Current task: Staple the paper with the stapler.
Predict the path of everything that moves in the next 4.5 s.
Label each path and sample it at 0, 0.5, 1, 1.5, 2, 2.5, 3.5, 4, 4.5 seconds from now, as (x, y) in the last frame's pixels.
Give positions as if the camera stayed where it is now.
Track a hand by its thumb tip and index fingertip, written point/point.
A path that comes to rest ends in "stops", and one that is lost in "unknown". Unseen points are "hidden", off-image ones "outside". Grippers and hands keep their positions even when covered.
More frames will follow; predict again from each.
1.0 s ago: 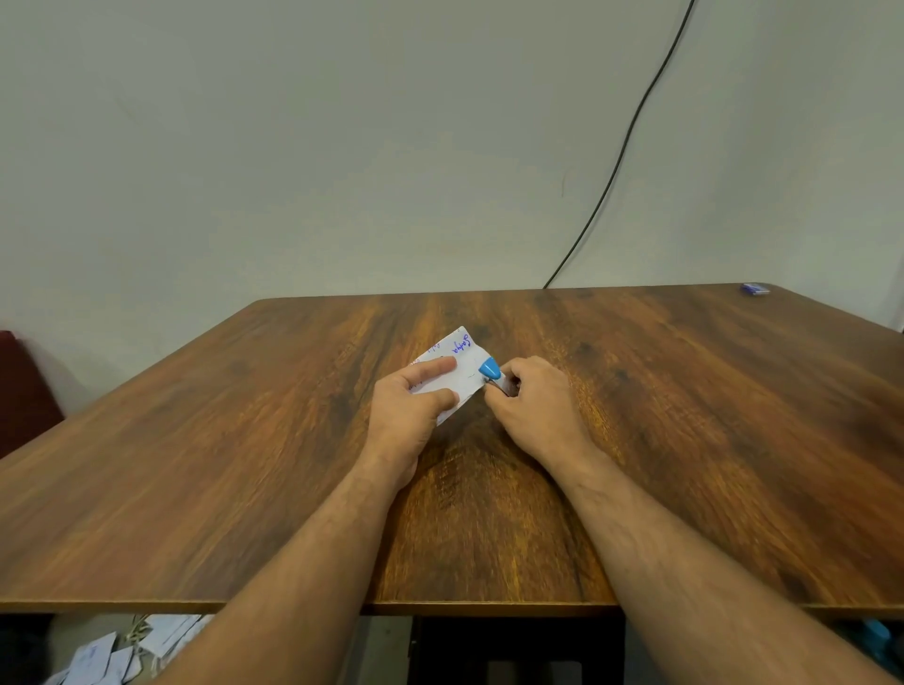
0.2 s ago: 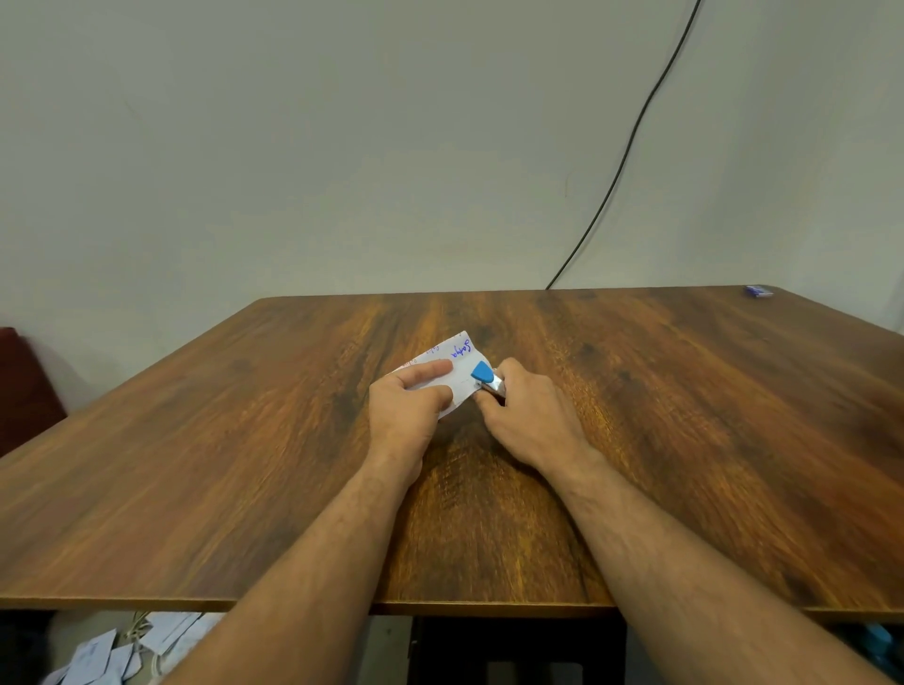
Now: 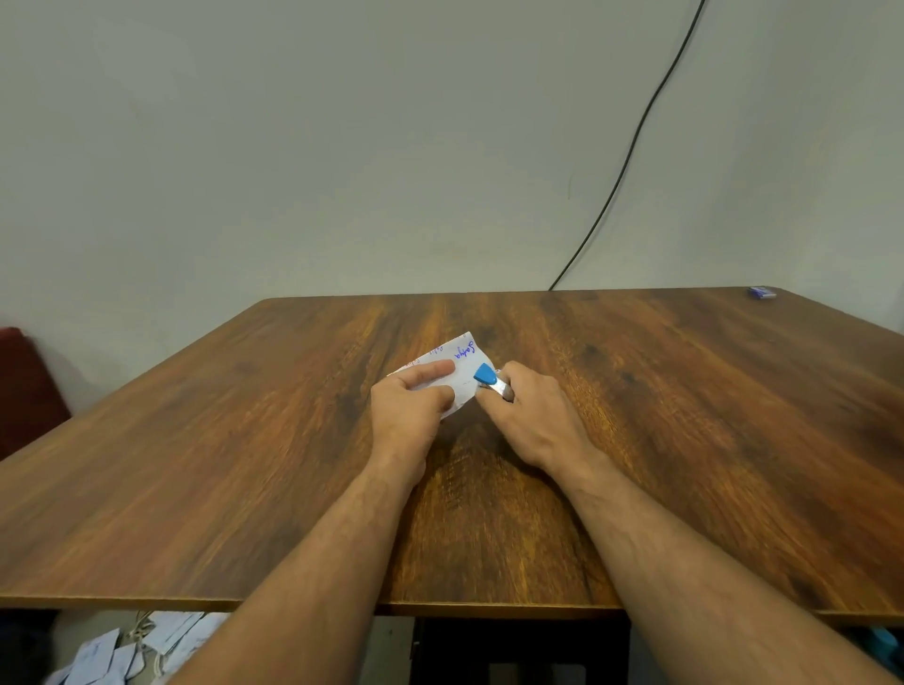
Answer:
folded white paper with handwriting: (448, 371) (429, 370) (440, 369) (458, 376) (448, 368) (457, 390) (464, 398) (460, 403) (420, 393)
small blue and silver stapler: (494, 383) (497, 375) (522, 370) (542, 364) (532, 368) (518, 396) (512, 403) (497, 397) (485, 391)
left hand: (453, 392)/(456, 355) (438, 390)/(438, 358) (461, 387)/(451, 367) (469, 394)/(417, 349) (439, 365)/(439, 355) (450, 379)/(431, 349) (463, 382)/(466, 364) (457, 381)/(457, 367) (416, 377)/(408, 361)
right hand: (480, 387)/(498, 399) (482, 372)/(498, 397) (500, 378)/(520, 385) (502, 357)/(506, 395) (509, 346)/(516, 386) (502, 360)/(498, 399) (488, 393)/(484, 406) (479, 406)/(486, 391) (483, 402)/(483, 390)

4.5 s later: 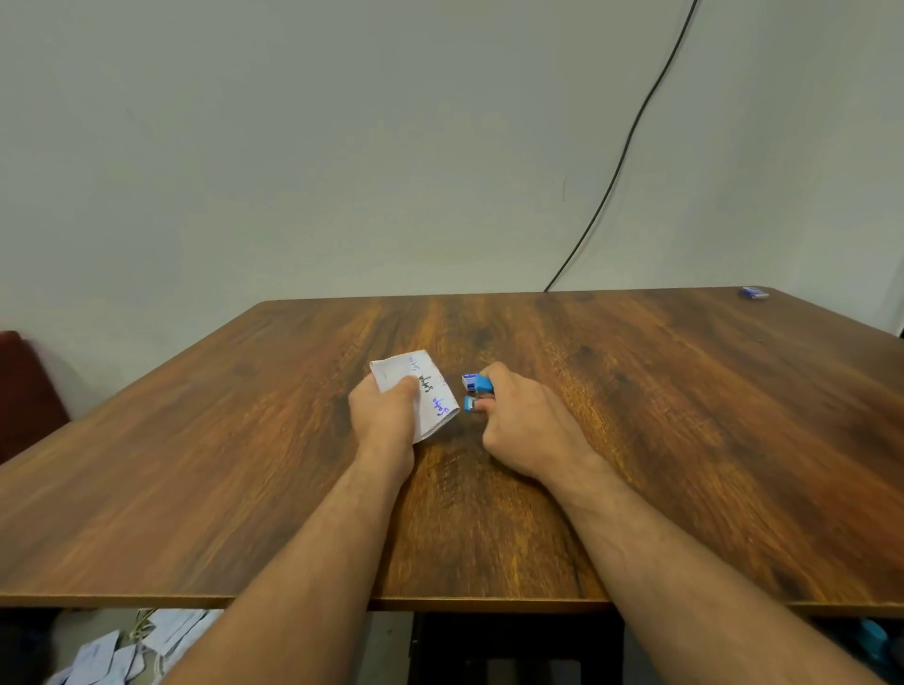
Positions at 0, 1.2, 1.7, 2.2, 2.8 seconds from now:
folded white paper with handwriting: (417, 394) (370, 397) (349, 418) (349, 421) (327, 423)
small blue and silver stapler: (480, 393) (431, 389) (414, 403) (423, 395) (506, 409)
left hand: (413, 378)/(405, 363) (356, 374)/(363, 367) (340, 402)/(330, 380) (345, 393)/(340, 372) (442, 390)/(429, 355)
right hand: (478, 403)/(478, 391) (395, 387)/(406, 375) (406, 408)/(394, 402) (422, 388)/(415, 406) (505, 418)/(492, 384)

